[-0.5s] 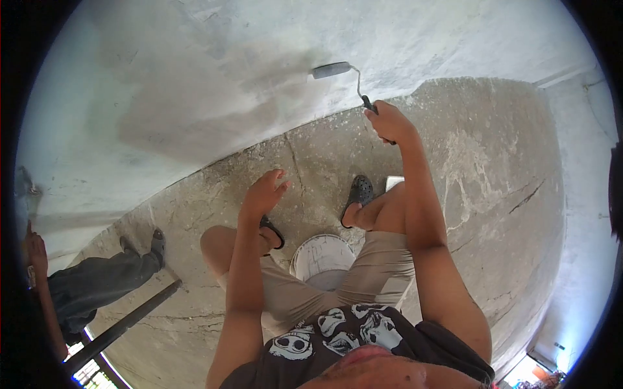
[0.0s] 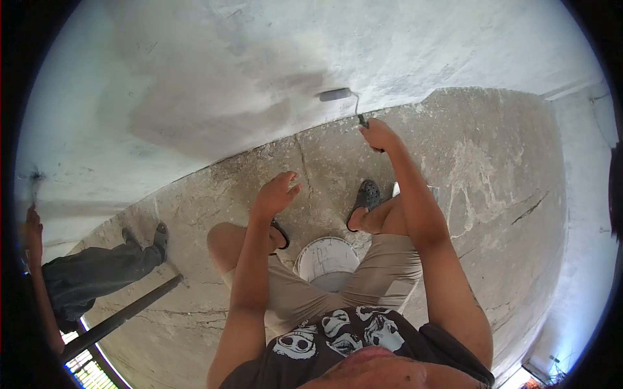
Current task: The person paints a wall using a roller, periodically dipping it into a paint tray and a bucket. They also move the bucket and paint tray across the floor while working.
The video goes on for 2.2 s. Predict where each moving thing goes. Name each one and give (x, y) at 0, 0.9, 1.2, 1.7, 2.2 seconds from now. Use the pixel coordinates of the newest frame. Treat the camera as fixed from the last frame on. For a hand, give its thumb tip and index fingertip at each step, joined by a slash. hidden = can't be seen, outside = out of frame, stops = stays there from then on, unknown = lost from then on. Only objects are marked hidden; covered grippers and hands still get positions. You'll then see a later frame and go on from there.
small paint roller with black handle: (356, 105) (353, 112) (356, 98) (350, 102) (347, 92)
right hand: (363, 125)/(372, 131) (354, 131)/(357, 137) (363, 120)/(368, 127) (355, 123)/(361, 128) (351, 121)/(359, 128)

